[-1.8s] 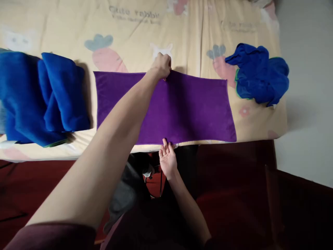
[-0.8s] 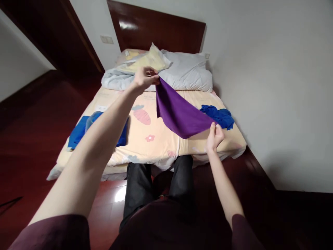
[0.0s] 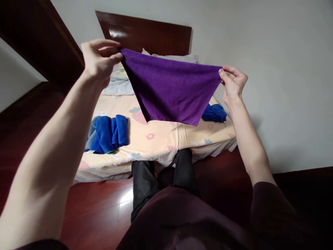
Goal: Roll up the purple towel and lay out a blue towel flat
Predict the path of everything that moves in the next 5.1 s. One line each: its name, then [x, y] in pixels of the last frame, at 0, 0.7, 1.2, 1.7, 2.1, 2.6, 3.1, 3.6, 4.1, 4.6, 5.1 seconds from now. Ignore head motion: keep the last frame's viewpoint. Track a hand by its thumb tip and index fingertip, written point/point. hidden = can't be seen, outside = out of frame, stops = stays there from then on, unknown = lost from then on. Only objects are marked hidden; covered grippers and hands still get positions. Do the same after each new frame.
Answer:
purple towel: [170, 87] [164, 110] [160, 112] [163, 122] [164, 129] [165, 137] [164, 138] stops
left hand: [127, 53]/[117, 47] [118, 93]/[113, 84] [129, 94]/[128, 90] [141, 134]/[140, 131] [145, 143]/[143, 142] [145, 152]/[142, 150] [147, 124]/[147, 124] stops
right hand: [218, 67]/[221, 68] [211, 92]/[215, 91] [185, 94]/[189, 93] [183, 128]/[187, 128] [181, 137]/[185, 137] [186, 146]/[190, 146] [184, 144]/[189, 145] [184, 143]/[188, 145] [184, 132]/[186, 133] [167, 123]/[168, 120] [169, 123]/[173, 121]

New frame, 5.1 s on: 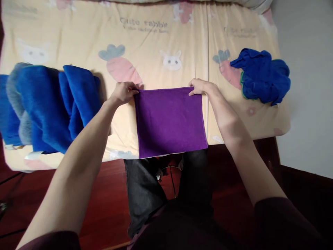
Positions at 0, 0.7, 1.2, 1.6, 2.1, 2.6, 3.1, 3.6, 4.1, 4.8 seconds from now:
purple towel: [171, 122] [168, 116] [168, 116] [168, 116] [170, 114] [169, 114] [169, 113] [169, 109] [168, 111] [169, 113]
left hand: [137, 92]/[137, 91] [153, 96]/[146, 85] [153, 136]/[148, 122] [138, 163]/[135, 152] [144, 155]/[141, 147] [141, 153]/[139, 148] [140, 145]/[136, 142] [138, 135]/[137, 135] [135, 133]/[133, 134] [140, 140]/[139, 139]
right hand: [182, 94]/[188, 89] [182, 94]/[184, 83] [190, 126]/[192, 114] [211, 146]/[209, 138] [204, 145]/[203, 137] [204, 144]/[201, 140] [205, 137]/[205, 135] [202, 128]/[203, 128] [204, 128]/[203, 128] [199, 132]/[203, 134]

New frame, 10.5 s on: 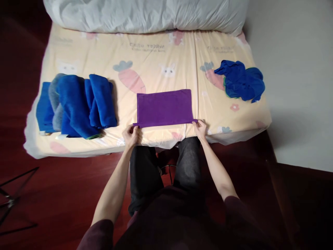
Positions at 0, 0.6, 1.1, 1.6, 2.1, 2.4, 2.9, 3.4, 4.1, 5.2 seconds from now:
left hand: [137, 126]/[137, 127] [135, 125]/[136, 128] [136, 125]/[137, 128] [137, 125]/[137, 128] [137, 125]/[137, 127] [137, 125]/[136, 127] [139, 126]/[142, 123] [146, 131]/[142, 122] [138, 121]/[136, 123] [136, 118]/[135, 123]
right hand: [193, 121]/[193, 124] [193, 120]/[193, 123] [193, 120]/[192, 123] [192, 119]/[192, 123] [191, 119]/[192, 123] [191, 119]/[192, 122] [192, 121]/[187, 120] [186, 126]/[188, 116] [187, 116]/[190, 118] [189, 114]/[189, 118]

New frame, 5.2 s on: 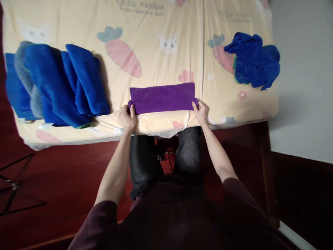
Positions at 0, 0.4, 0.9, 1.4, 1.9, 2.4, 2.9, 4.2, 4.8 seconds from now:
purple towel: [163, 99] [163, 99] [163, 99] [163, 97] [163, 94] [162, 98] [160, 97] [160, 97] [155, 90]
left hand: [132, 105]/[132, 110] [129, 105]/[130, 111] [131, 105]/[131, 109] [144, 115]/[146, 108] [137, 105]/[141, 99] [133, 100]/[132, 99] [130, 94]/[129, 98] [161, 103]/[159, 106] [135, 72]/[141, 77]
right hand: [192, 102]/[192, 106] [193, 104]/[193, 107] [191, 102]/[191, 102] [185, 110]/[182, 104] [188, 101]/[184, 96] [187, 96]/[189, 96] [185, 89]/[190, 95] [177, 95]/[180, 89] [178, 101]/[177, 94]

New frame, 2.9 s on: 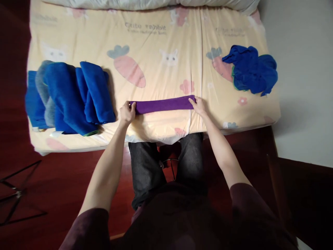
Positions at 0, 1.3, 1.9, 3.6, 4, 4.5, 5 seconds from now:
purple towel: [163, 105] [163, 104] [158, 98] [107, 72] [105, 72] [116, 80] [116, 80]
left hand: [135, 103]/[134, 106] [163, 111]/[162, 113] [140, 83]/[145, 87] [74, 59]/[71, 55] [80, 67]/[71, 57] [59, 101]/[12, 67] [162, 168]/[168, 168]
right hand: [187, 97]/[192, 103] [179, 103]/[182, 97] [180, 108]/[179, 102] [86, 101]/[95, 83] [85, 102]/[95, 85] [97, 106]/[106, 69] [180, 118]/[183, 112]

